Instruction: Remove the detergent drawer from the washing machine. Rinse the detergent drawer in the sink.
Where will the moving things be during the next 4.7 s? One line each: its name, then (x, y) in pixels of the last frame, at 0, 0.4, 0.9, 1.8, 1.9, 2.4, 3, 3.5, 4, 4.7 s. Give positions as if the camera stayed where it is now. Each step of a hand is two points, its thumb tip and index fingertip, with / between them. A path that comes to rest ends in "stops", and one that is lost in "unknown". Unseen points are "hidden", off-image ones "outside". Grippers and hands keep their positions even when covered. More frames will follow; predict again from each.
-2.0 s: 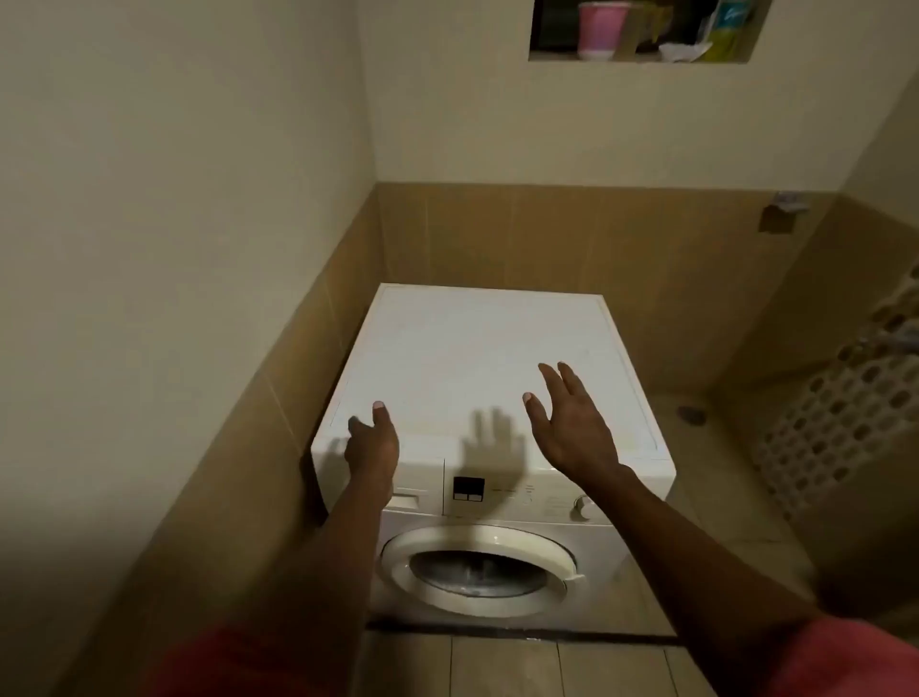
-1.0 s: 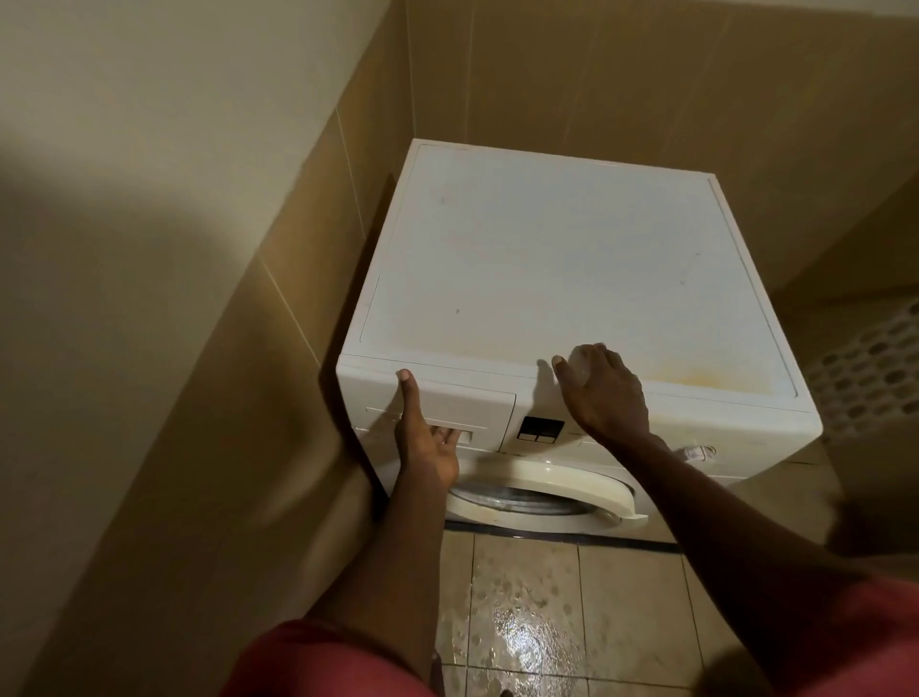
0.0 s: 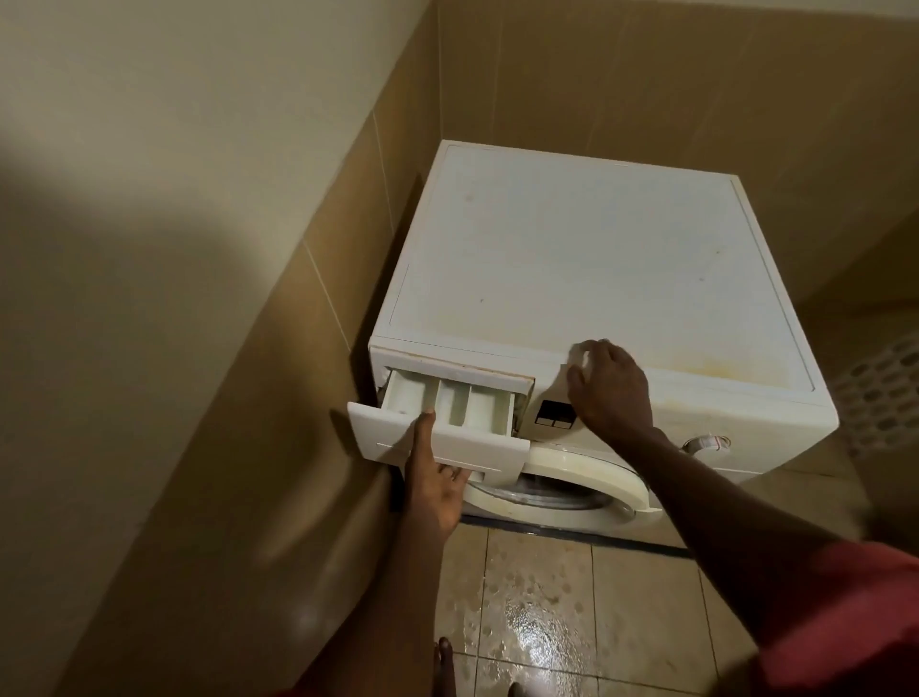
white detergent drawer with blue insert: (445, 420) (443, 436) (432, 443) (436, 459) (436, 468) (449, 553) outside outside hidden hidden
left hand: (438, 419)/(433, 427) (437, 460)/(425, 461) (434, 474)/(424, 475) (427, 493)/(422, 497) (427, 504)/(421, 508) (429, 597)/(422, 584) outside outside unknown
right hand: (575, 366)/(584, 353) (494, 401)/(482, 387) (469, 439)/(451, 389) (469, 450)/(449, 408) (468, 457)/(448, 416) (494, 509)/(470, 481) (796, 686)/(801, 669) outside unknown

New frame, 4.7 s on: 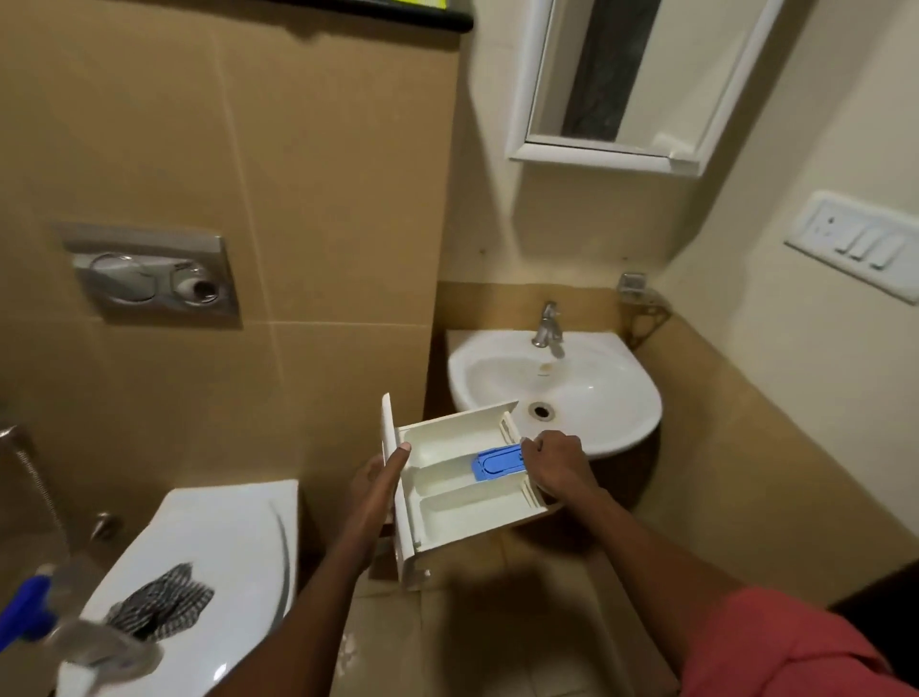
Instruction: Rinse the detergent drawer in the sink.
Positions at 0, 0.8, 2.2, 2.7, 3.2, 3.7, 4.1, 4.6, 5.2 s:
white detergent drawer with blue insert: (459, 479) (574, 379) (570, 369) stops
left hand: (406, 446)/(412, 455) (539, 338)/(526, 357) (542, 356)/(525, 365) (546, 356)/(530, 362) (543, 361)/(531, 370) (542, 361)/(530, 364) (544, 359)/(530, 363) (537, 364)/(528, 369) (543, 361)/(530, 361)
right hand: (527, 436)/(536, 455) (627, 365)/(633, 383) (573, 307)/(562, 309) (579, 361)/(570, 365) (535, 374)/(536, 382) (536, 372)/(536, 382) (553, 359)/(560, 367) stops

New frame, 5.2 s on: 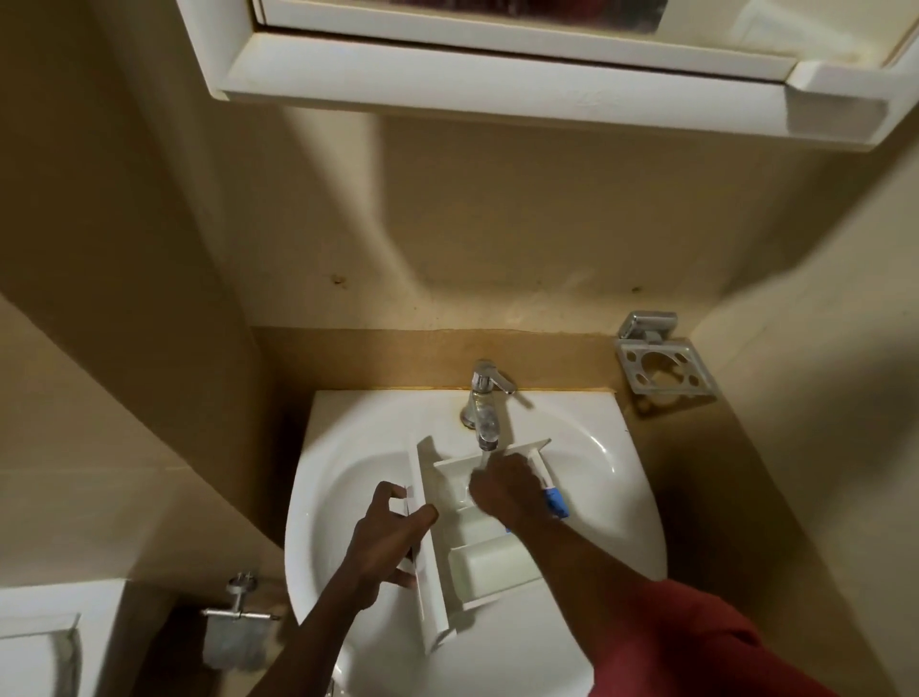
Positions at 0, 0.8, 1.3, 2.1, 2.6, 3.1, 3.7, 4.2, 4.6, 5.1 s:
white detergent drawer with blue insert: (485, 532) (477, 530) (475, 531) (457, 545) (468, 578) (455, 532) (445, 502) (439, 496) (430, 498) (446, 499)
left hand: (433, 515)/(415, 500) (426, 520)/(407, 502) (427, 523)/(409, 507) (413, 527)/(373, 499) (390, 503)/(396, 529) (401, 542)/(400, 517) (392, 524)/(381, 492) (394, 515)/(374, 478) (381, 512)/(368, 473) (392, 521)/(382, 489)
right hand: (485, 472)/(496, 473) (495, 466)/(505, 468) (487, 477)/(494, 469) (507, 505)/(516, 516) (497, 506)/(493, 511) (512, 457)/(505, 455) (482, 486)/(483, 458) (480, 461)/(490, 454) (465, 541)/(466, 522) (475, 489)/(496, 458)

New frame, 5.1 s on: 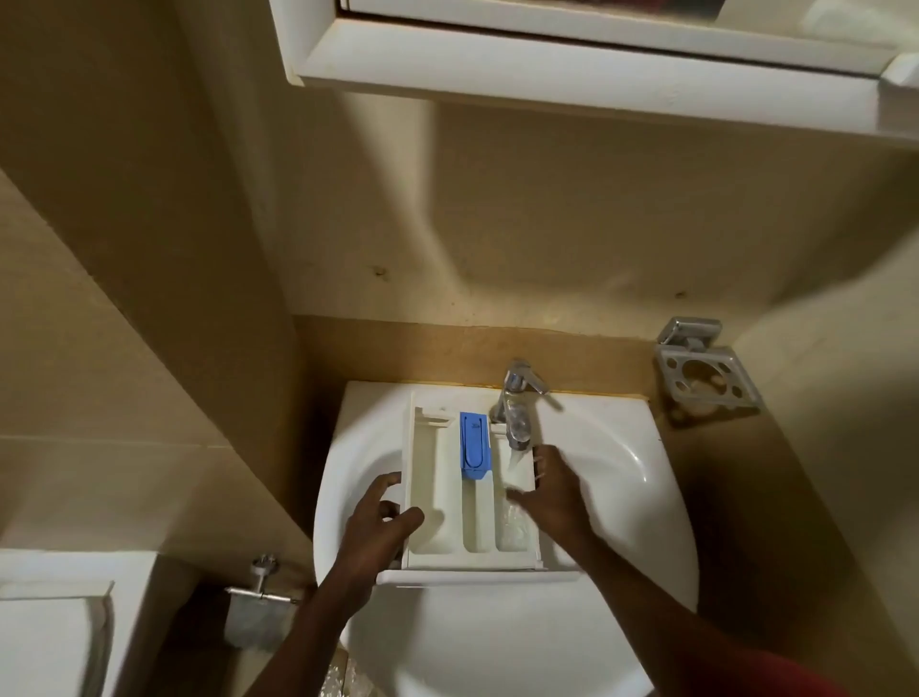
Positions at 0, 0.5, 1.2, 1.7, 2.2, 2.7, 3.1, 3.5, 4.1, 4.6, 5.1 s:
white detergent drawer with blue insert: (474, 496) (483, 504) (477, 498) (473, 500) (494, 510) (500, 507) (500, 506) (499, 505) (506, 513) (532, 518) (518, 517)
left hand: (421, 514)/(412, 481) (427, 523)/(420, 488) (428, 511)/(411, 472) (423, 516)/(411, 479) (455, 528)/(424, 490) (447, 521)/(435, 484) (449, 517)/(435, 481) (453, 524)/(438, 483) (463, 540)/(447, 506) (471, 467)/(446, 454) (451, 478)/(464, 488)
right hand: (503, 489)/(525, 459) (529, 458)/(524, 445) (537, 556)/(498, 537) (518, 511)/(485, 491) (533, 505)/(530, 492) (543, 517)/(559, 491) (543, 561)/(556, 504) (518, 559)/(557, 492) (560, 506)/(562, 501) (592, 496)/(586, 479) (568, 470)/(557, 452)

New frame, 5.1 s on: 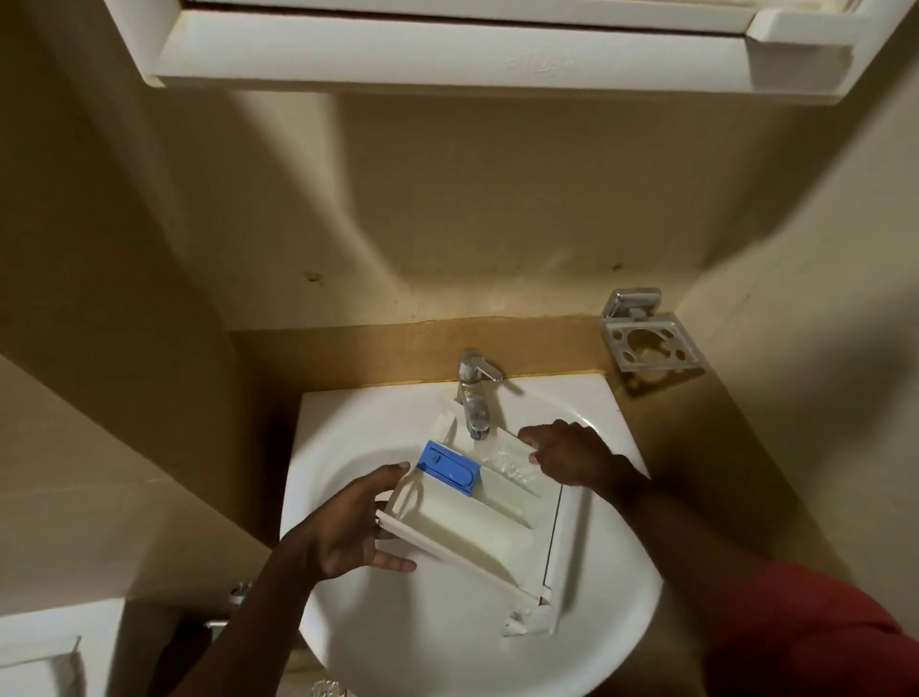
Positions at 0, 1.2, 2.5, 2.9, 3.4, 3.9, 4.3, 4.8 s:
white detergent drawer with blue insert: (485, 506) (460, 502) (464, 498) (456, 499) (457, 499) (469, 496) (456, 500) (457, 498)
left hand: (412, 478)/(428, 486) (391, 486)/(390, 483) (404, 491)/(391, 483) (395, 496)/(383, 483) (396, 491)/(385, 479) (403, 475)/(398, 478) (397, 481)/(379, 472) (396, 482)/(379, 472)
right hand: (532, 452)/(520, 437) (515, 510)/(475, 466) (473, 485)/(474, 460) (476, 491)/(470, 460) (523, 465)/(496, 467) (486, 448)/(474, 449) (510, 486)/(479, 487) (511, 504)/(484, 481)

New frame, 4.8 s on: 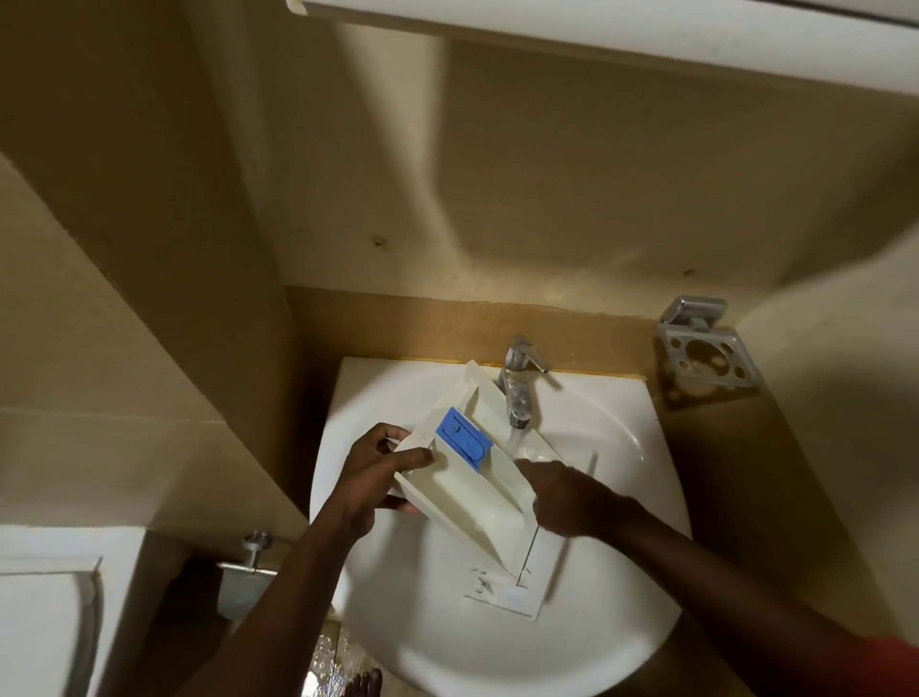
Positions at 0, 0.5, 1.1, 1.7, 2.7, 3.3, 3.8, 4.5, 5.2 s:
white detergent drawer with blue insert: (491, 483) (490, 483) (495, 487) (490, 486) (482, 497) (466, 502) (480, 505) (522, 552) (539, 563)
left hand: (433, 458)/(415, 445) (433, 460)/(416, 448) (432, 474)/(417, 453) (420, 490)/(415, 460) (442, 466)/(424, 461) (419, 472)/(406, 464) (436, 474)/(429, 465) (489, 483)/(495, 472) (411, 458)/(426, 478)
right hand: (540, 496)/(513, 469) (532, 499)/(541, 507) (515, 455)/(493, 445) (556, 452)/(582, 422) (555, 475)/(565, 442) (531, 366)/(525, 374) (557, 461)/(542, 456) (569, 510)/(553, 502) (590, 516)/(615, 529)

